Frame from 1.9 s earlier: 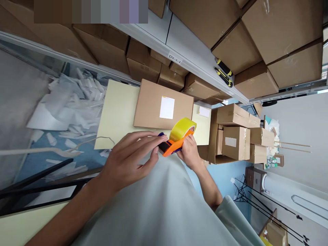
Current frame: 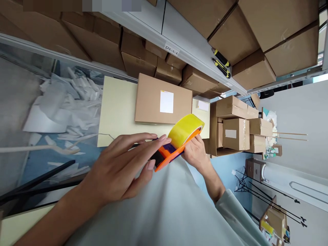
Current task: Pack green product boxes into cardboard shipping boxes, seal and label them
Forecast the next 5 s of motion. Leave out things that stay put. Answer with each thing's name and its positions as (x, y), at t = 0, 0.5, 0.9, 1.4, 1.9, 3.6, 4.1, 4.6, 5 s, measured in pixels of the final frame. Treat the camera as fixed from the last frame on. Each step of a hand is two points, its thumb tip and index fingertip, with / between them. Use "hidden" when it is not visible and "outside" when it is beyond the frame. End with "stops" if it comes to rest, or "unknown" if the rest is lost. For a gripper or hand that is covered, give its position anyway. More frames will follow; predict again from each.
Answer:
orange tape dispenser with yellow tape roll: (178, 143) (180, 146) (181, 144) (183, 143) (179, 144) (190, 140) (191, 143) (187, 141) (182, 137)
left hand: (148, 155)/(167, 136) (159, 150)/(183, 135) (168, 143)/(188, 127) (182, 131)/(184, 122) (173, 139)/(187, 124) unknown
right hand: (181, 142)/(178, 149) (181, 147)/(180, 152) (183, 146)/(181, 150) (185, 144)/(183, 148) (179, 145)/(181, 148) (189, 142)/(188, 142) (189, 145)/(189, 145) (185, 144)/(186, 144) (183, 146)/(184, 143)

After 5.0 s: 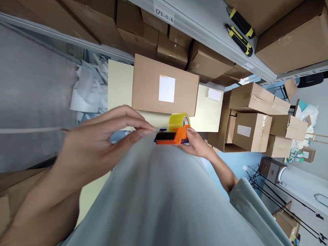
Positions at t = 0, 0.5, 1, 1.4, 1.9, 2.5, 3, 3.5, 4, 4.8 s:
orange tape dispenser with yellow tape roll: (175, 133) (184, 134) (193, 130) (199, 120) (200, 115) (198, 112) (199, 114) (189, 124) (190, 122) (196, 119)
flat cardboard shipping box with white label: (165, 87) (165, 87) (165, 87) (165, 87) (165, 87) (165, 87) (156, 81) (158, 86) (157, 88) (160, 106)
left hand: (144, 125)/(151, 132) (144, 118)/(149, 117) (162, 124)/(163, 123) (172, 117)/(173, 116) (176, 115)/(176, 114) (172, 110)/(172, 105) (186, 102)/(179, 98) (200, 98)/(197, 87) (199, 95)/(200, 90) (190, 126)/(193, 123)
right hand: (175, 144)/(177, 139) (181, 144)/(184, 138) (190, 137)/(194, 131) (196, 126)/(200, 119) (197, 121)/(200, 115) (197, 118)/(198, 113) (197, 120)/(197, 116) (183, 131)/(184, 129) (193, 128)/(190, 125) (201, 121)/(198, 119)

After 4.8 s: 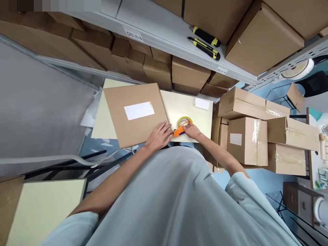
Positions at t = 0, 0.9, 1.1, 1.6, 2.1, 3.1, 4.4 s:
orange tape dispenser with yellow tape roll: (182, 128) (170, 138) (190, 137) (180, 127) (182, 128) (183, 127) (190, 126)
flat cardboard shipping box with white label: (137, 113) (132, 105) (131, 104) (138, 118) (139, 112) (141, 109) (146, 114)
left hand: (170, 134)/(174, 131) (159, 109)/(161, 97) (162, 110)/(162, 97) (168, 132)/(172, 123) (179, 123)/(182, 120) (157, 144)/(164, 139) (174, 138)/(178, 138)
right hand: (187, 130)/(184, 128) (172, 144)/(172, 139) (190, 143)/(191, 138) (184, 132)/(182, 128) (178, 135)/(179, 131) (187, 132)/(184, 128) (190, 131)/(191, 126)

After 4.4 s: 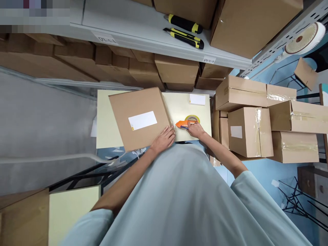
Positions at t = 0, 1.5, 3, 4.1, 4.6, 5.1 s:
orange tape dispenser with yellow tape roll: (188, 124) hidden hidden hidden hidden (115, 4)
flat cardboard shipping box with white label: (142, 119) (88, 124) (149, 114) (151, 114) (148, 117) (139, 120)
left hand: (173, 139)/(177, 138) (75, 39)/(88, 44) (171, 130)/(174, 124) (171, 130)/(173, 124) (170, 127)/(170, 121) unknown

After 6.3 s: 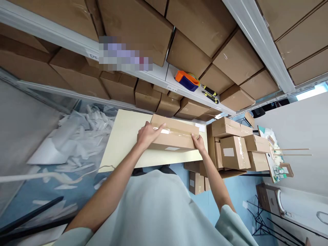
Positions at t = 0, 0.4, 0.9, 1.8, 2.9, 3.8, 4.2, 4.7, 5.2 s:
flat cardboard shipping box with white label: (173, 134) (169, 134) (169, 135) (165, 140) (193, 162) (205, 222) (211, 216) (216, 197) (221, 185)
left hand: (164, 125)/(151, 124) (165, 128)/(150, 123) (157, 132)/(149, 130) (158, 140)/(152, 137) (196, 148)/(193, 146) (226, 208)/(220, 202) (229, 206)/(224, 200) (230, 189)/(228, 184) (233, 180)/(231, 178)
right hand: (193, 133)/(195, 133) (190, 136)/(192, 136) (192, 144)/(196, 138) (191, 144)/(189, 140) (223, 184)/(218, 182) outside (241, 243)/(235, 244) (240, 216)/(236, 216) (238, 202)/(236, 201)

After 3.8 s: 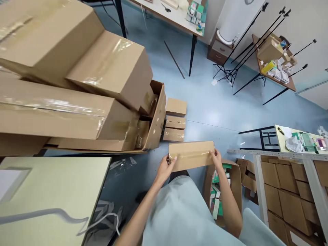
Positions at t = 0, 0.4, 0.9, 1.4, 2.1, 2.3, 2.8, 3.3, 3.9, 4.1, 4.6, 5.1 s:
flat cardboard shipping box with white label: (192, 155) (193, 143) (185, 127) (180, 112) (180, 104) (180, 104) (180, 104) hidden hidden hidden hidden hidden
left hand: (175, 157)/(172, 156) (182, 140)/(178, 140) (175, 120)/(171, 118) (172, 106)/(170, 105) (169, 121)/(167, 118) (166, 130)/(164, 127) outside/(50, 235) unknown
right hand: (211, 150)/(211, 149) (212, 138)/(212, 139) (200, 121)/(200, 122) (194, 108)/(194, 109) (193, 121)/(195, 122) (189, 126)/(190, 127) (87, 189)/(100, 172) unknown

